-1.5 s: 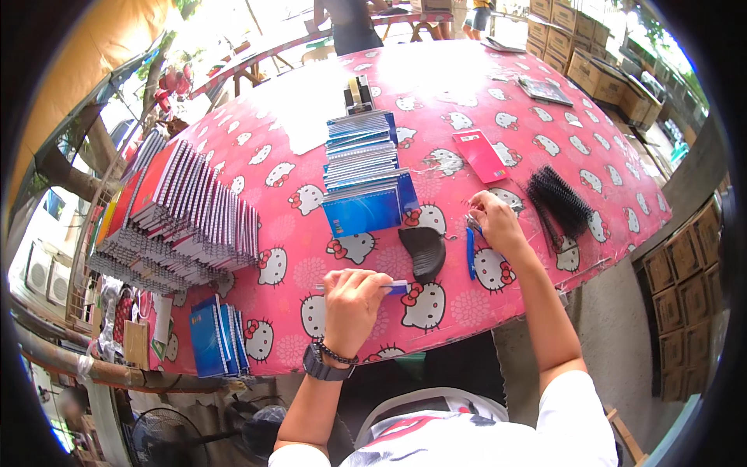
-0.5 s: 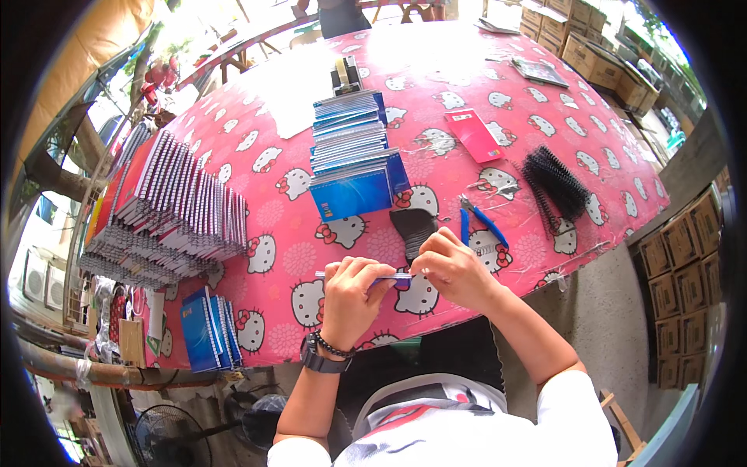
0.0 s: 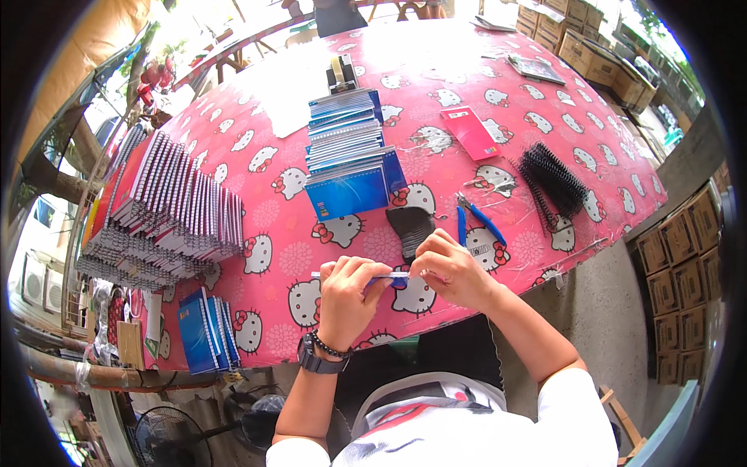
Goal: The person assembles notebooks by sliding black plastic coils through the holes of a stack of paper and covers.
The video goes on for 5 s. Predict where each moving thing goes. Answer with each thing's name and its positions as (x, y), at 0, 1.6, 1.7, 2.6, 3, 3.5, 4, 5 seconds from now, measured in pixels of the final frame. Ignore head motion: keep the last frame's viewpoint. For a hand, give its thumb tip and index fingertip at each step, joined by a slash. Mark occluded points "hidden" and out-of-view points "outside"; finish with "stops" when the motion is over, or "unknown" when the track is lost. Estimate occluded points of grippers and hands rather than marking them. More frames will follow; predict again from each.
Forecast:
small blue notebook: (363, 277) (373, 276) (373, 277) (372, 272) (377, 271) (375, 274) (389, 267) (337, 324)
curved black rubber pad: (411, 229) (430, 243) (429, 249) (400, 246) (387, 242) (385, 243) (416, 227) (416, 227)
black plastic coil: (448, 277) (451, 278) (456, 280) (406, 272) (400, 269) (381, 268) (386, 254) (330, 298)
left hand: (387, 281)/(387, 271) (388, 280)/(377, 270) (389, 280)/(378, 269) (369, 274)/(349, 251) (371, 274)/(354, 262) (371, 272)/(353, 261) (384, 262)/(370, 251) (340, 292)/(330, 290)
right hand: (423, 274)/(416, 269) (462, 248)/(422, 247) (471, 248)/(422, 252) (405, 249)/(396, 242) (387, 249)/(389, 244) (388, 257)/(389, 239) (382, 264)/(386, 238) (351, 297)/(347, 268)

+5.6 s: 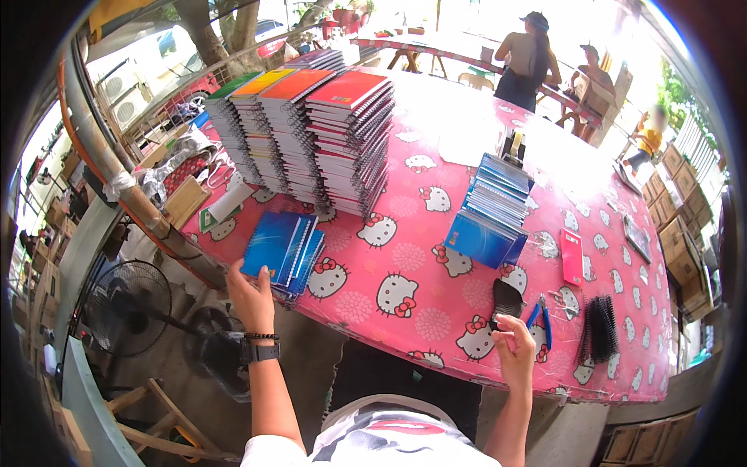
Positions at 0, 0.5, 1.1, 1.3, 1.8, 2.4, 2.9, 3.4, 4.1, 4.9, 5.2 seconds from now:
small blue notebook: (273, 244) (289, 233) (284, 241) stops
small blue notebook: hidden (478, 245) (478, 245) (479, 250) (468, 248) (452, 272) stops
black plastic coil: hidden hidden hidden hidden (582, 335) (580, 315) (530, 310) (524, 310) stops
left hand: (261, 268)/(233, 256) (299, 271)/(295, 250) (487, 245)/(496, 230) (486, 244)/(494, 234) (487, 252)/(493, 244) (475, 282)/(484, 278) (480, 291)/(485, 281) (481, 286)/(480, 277) (482, 287)/(478, 277) (483, 286)/(490, 281) (476, 291)/(488, 288)
right hand: (493, 332)/(499, 317) (486, 330)/(507, 300) (535, 330)/(549, 316) (572, 339)/(588, 329) (576, 334)/(586, 327) (576, 307)/(577, 289) (514, 300)/(514, 286) (507, 301)/(509, 290) (507, 304)/(509, 291) (511, 298)/(510, 284) (504, 305)/(506, 290)

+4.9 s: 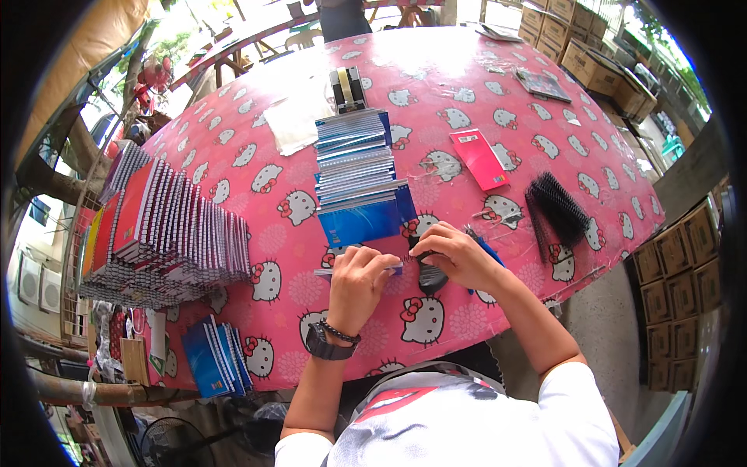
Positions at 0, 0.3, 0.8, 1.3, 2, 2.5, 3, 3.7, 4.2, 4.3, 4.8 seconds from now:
small blue notebook: (360, 271) (360, 267) (357, 272) (360, 280) (364, 264) (364, 275) (371, 278) (376, 288) (372, 283) (379, 281) (382, 283)
curved black rubber pad: (430, 267) (430, 267) (430, 267) (430, 267) (430, 267) (430, 267) (434, 258) (429, 283) (412, 275) (405, 258) (383, 258)
black plastic coil: (446, 264) (444, 267) (441, 278) (434, 280) (439, 268) (437, 285) (442, 294) (447, 303) (419, 291) (413, 283) (401, 284)
left hand: (390, 271)/(392, 263) (386, 281)/(394, 273) (383, 287)/(390, 280) (385, 285)/(390, 276) (391, 265)/(386, 260) (404, 278)/(399, 263) (400, 280)/(392, 259) (394, 297)/(379, 287) (383, 285)/(339, 252) (383, 289)/(353, 262) (385, 286)/(360, 271)
right hand: (428, 261)/(416, 252) (422, 278)/(414, 264) (425, 282)/(415, 274) (422, 287)/(408, 274) (421, 263)/(416, 255) (420, 275)/(401, 250) (435, 290)/(421, 241) (443, 287)/(423, 276) (438, 260)/(411, 271) (409, 248)/(413, 250) (391, 249)/(390, 252)

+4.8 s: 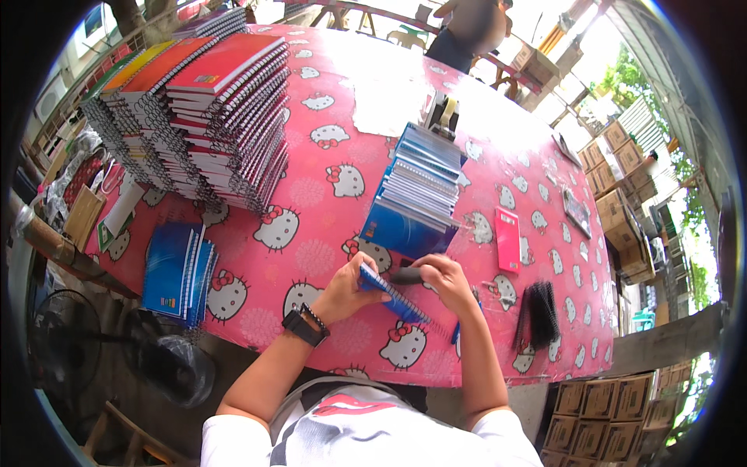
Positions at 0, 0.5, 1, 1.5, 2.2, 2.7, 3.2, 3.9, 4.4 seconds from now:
small blue notebook: (389, 294) (391, 295) (408, 299) (404, 308) (173, 264) stops
small blue notebook: (403, 232) (403, 232) (403, 232) (403, 232) (403, 232) (406, 225) (345, 278) (366, 297) (384, 299)
curved black rubber pad: (410, 274) (408, 265) (422, 283) (422, 283) (422, 283) (422, 283) (405, 288) (466, 287) (466, 287)
black plastic coil: (407, 305) (407, 302) (409, 285) (404, 292) (192, 270) stops
left hand: (386, 298)/(374, 272) (387, 298)/(375, 273) (409, 292)/(402, 280) (403, 296)/(399, 287) (165, 203)/(158, 208) (319, 247)/(306, 220) (346, 282)/(358, 277) (369, 300)/(389, 289) (387, 303)/(406, 296)
right hand: (425, 272)/(410, 272) (412, 266)/(414, 261) (408, 294)/(420, 279) (410, 298)/(416, 288) (426, 288)/(429, 273) (429, 224)/(436, 213) (383, 316)/(401, 281) (394, 317)/(440, 268) (513, 301)/(518, 300)

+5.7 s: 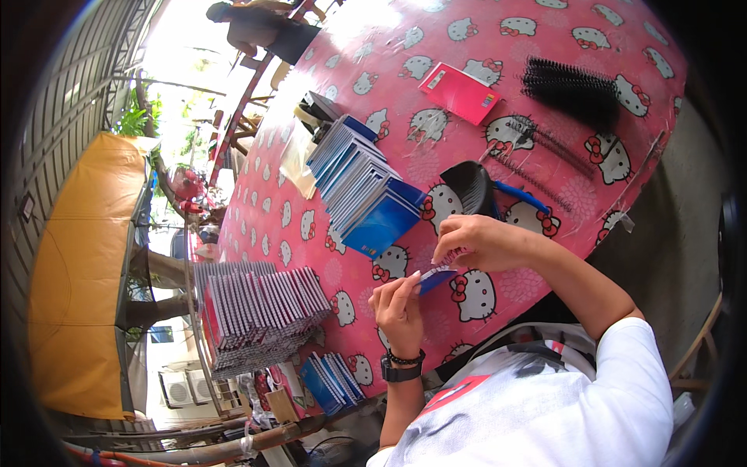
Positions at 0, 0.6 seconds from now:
black plastic coil: (458, 256) (446, 269)
left hand: (416, 285)/(415, 274) (432, 284)/(424, 275)
right hand: (454, 268)/(442, 263) (447, 257)/(429, 246)

